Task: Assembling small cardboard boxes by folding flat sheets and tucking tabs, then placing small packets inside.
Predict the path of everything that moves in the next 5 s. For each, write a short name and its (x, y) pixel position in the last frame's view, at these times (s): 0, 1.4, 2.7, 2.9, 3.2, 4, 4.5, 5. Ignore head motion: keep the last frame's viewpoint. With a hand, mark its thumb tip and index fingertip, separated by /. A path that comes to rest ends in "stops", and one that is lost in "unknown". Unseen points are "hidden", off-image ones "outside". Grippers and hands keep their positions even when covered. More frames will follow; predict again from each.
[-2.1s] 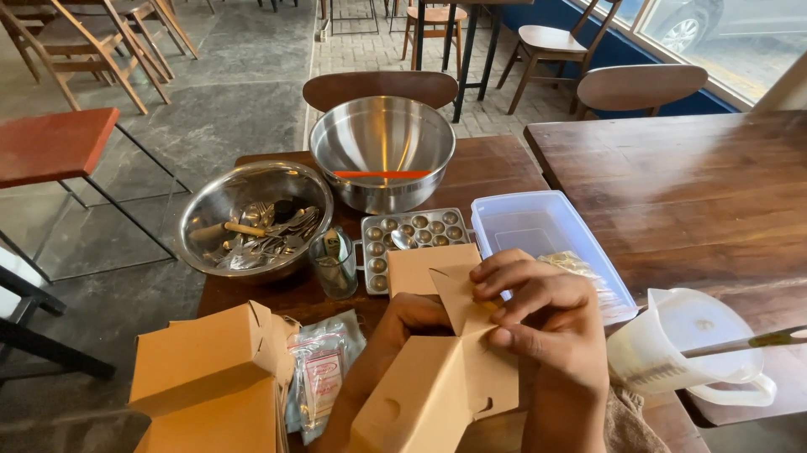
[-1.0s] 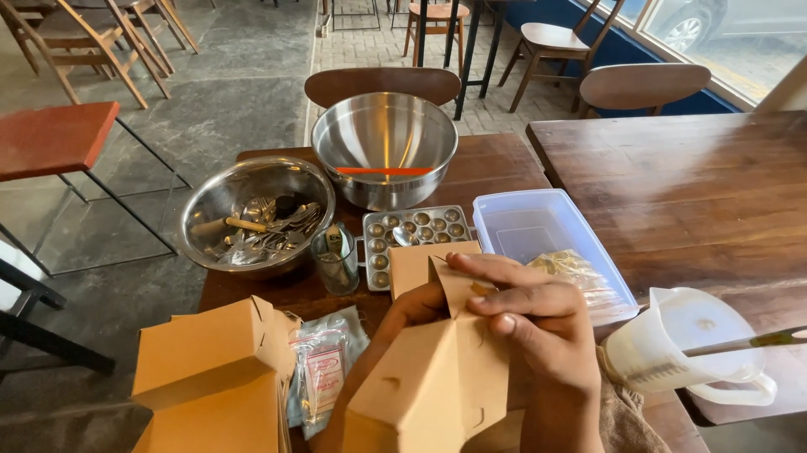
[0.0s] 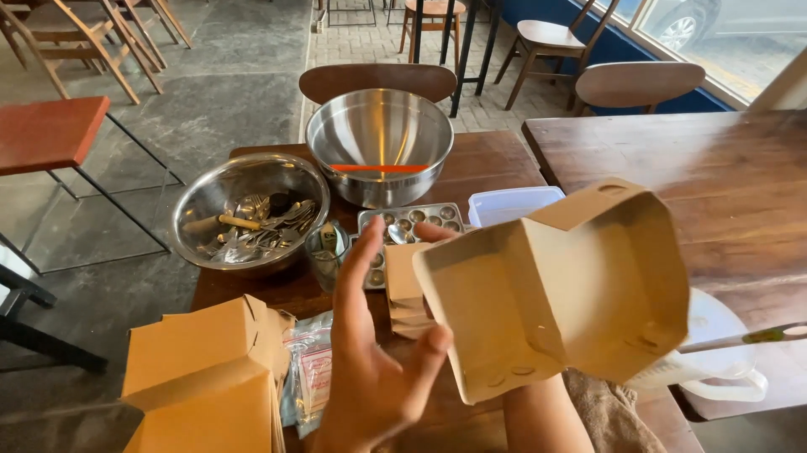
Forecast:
brown cardboard box: (549, 292) (396, 224) (425, 236) (387, 226) (382, 225) (388, 224) (436, 253) (447, 289)
left hand: (425, 331)/(395, 246) (343, 250)/(357, 217) (364, 236)/(395, 225) (334, 248)/(367, 215) (348, 264)/(392, 228) (403, 286)/(422, 244) (417, 271)/(421, 247) (424, 299)/(434, 278)
right hand: (440, 264)/(434, 212) (522, 260)/(471, 201) (502, 279)/(495, 236) (495, 264)/(527, 207) (413, 306)/(424, 253) (465, 310)/(467, 279) (551, 295)/(545, 298) (553, 310)/(537, 303)

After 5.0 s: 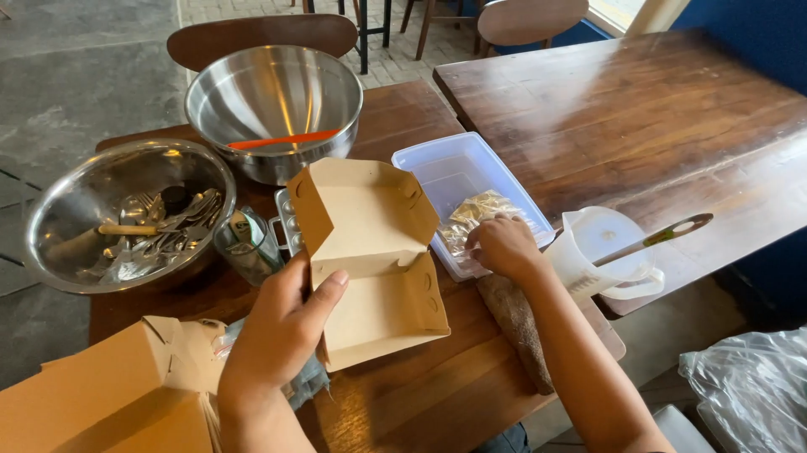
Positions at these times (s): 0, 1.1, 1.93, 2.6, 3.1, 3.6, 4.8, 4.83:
brown cardboard box: (368, 258) (373, 229) (369, 222) (376, 230) (420, 244) (435, 205) (378, 211) (375, 209)
small clear plastic packet: hidden (414, 261) (395, 269) (390, 284) (427, 296) (453, 261) hidden hidden
left hand: (342, 275)/(353, 249) (341, 245)/(358, 219) (304, 246)/(333, 240) (315, 228)/(327, 248) (329, 297)/(385, 210) (435, 298)/(425, 213) (311, 241)/(335, 205) (305, 243)/(329, 203)
right hand: (482, 252)/(467, 249) (452, 223)/(456, 202) (454, 199)/(457, 208) (430, 194)/(436, 179) (457, 192)/(452, 158) (488, 184)/(502, 142) (435, 235)/(453, 167) (428, 242)/(444, 168)

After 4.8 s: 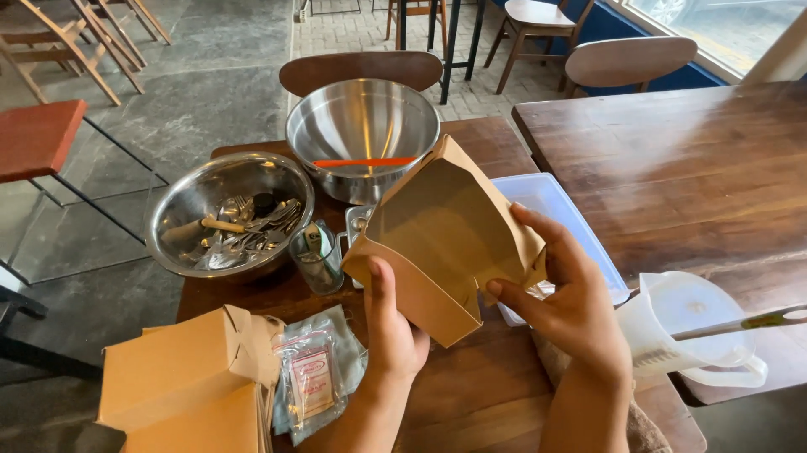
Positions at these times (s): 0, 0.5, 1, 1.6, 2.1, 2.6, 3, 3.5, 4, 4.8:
brown cardboard box: (444, 243) (448, 242) (466, 243) (473, 253) (452, 272) (433, 270) (426, 269) (410, 255) (447, 236) (438, 236)
left hand: (376, 266)/(401, 231) (405, 278)/(404, 304) (440, 298)/(394, 224) (440, 315)/(395, 245) (419, 273)/(385, 224) (387, 250)/(379, 220) (384, 249)/(375, 213) (368, 257)/(343, 224) (472, 315)/(460, 313) (447, 339)/(422, 245)
right hand: (492, 283)/(518, 213) (485, 274)/(529, 200) (518, 271)/(547, 200) (526, 266)/(554, 203) (502, 308)/(511, 236) (479, 321)/(492, 255) (482, 327)/(469, 280) (445, 334)/(441, 273) (478, 307)/(493, 255) (476, 307)/(476, 266)

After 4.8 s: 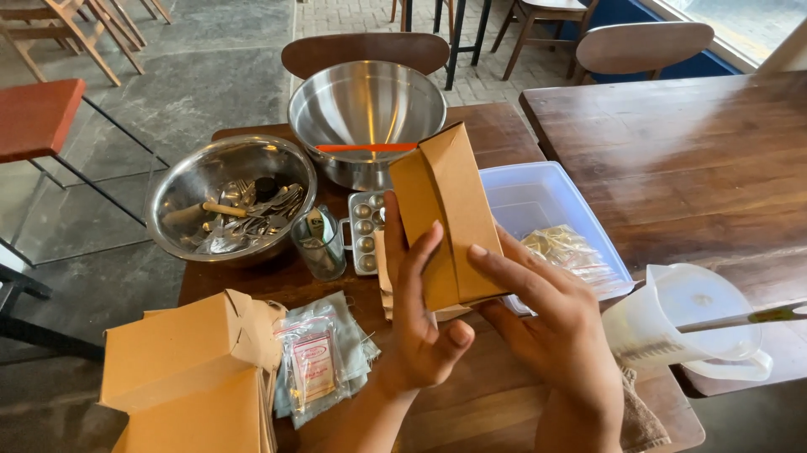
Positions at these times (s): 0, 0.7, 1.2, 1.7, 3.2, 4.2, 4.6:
brown cardboard box: (445, 220) (481, 272) (444, 255) (432, 256) (463, 270) (476, 273) (464, 264)
left hand: (454, 326)/(429, 229) (455, 364)/(408, 237) (462, 290)/(404, 217) (376, 288)/(355, 225) (372, 342)/(331, 266) (420, 312)/(416, 297) (454, 312)/(450, 308)
right hand: (482, 294)/(484, 252) (519, 321)/(516, 220) (475, 318)/(463, 218) (466, 325)/(467, 244) (574, 313)/(604, 219) (529, 310)/(518, 299) (488, 306)/(487, 293)

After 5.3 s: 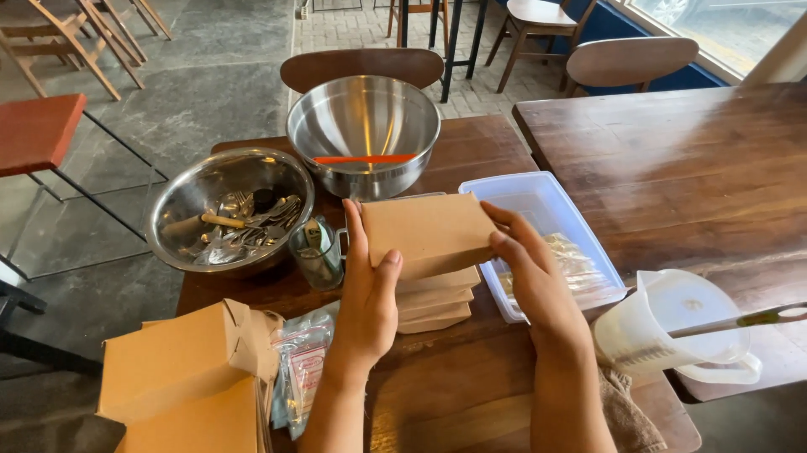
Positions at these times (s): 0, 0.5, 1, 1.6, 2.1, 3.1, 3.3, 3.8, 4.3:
brown cardboard box: (187, 383) (187, 383) (187, 383) (187, 383) (187, 383) (204, 378) (199, 378) (195, 391) (264, 256)
left hand: (389, 252)/(343, 197) (397, 260)/(359, 222) (383, 235)/(349, 225) outside/(346, 388) outside outside/(234, 443) outside/(229, 434) (254, 448)/(203, 425) outside/(204, 430)
right hand: (509, 230)/(483, 200) (468, 258)/(467, 230) (494, 219)/(486, 206) (547, 345)/(522, 358) outside (262, 412)/(213, 412) (256, 413)/(202, 413) (237, 436)/(201, 437) (310, 338)/(296, 315)

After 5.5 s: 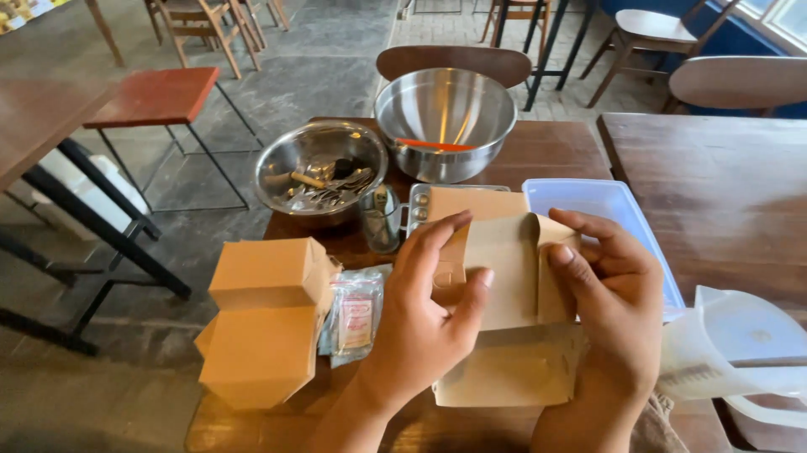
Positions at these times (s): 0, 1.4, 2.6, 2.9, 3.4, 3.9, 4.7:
brown cardboard box: (507, 308) (514, 282) (505, 257) (483, 210) (492, 182) (479, 189) (450, 205)
left hand: (492, 281)/(466, 215) (484, 282)/(495, 274) (513, 333)/(525, 334) (481, 263)/(484, 264) (469, 244)/(470, 234) (453, 239)/(457, 233) (420, 250)/(427, 243)
right hand: (555, 248)/(554, 217) (564, 276)/(545, 263) (568, 360)/(537, 337) (526, 279)/(521, 277) (525, 238)/(519, 235) (524, 249)/(532, 237) (517, 241)/(516, 232)

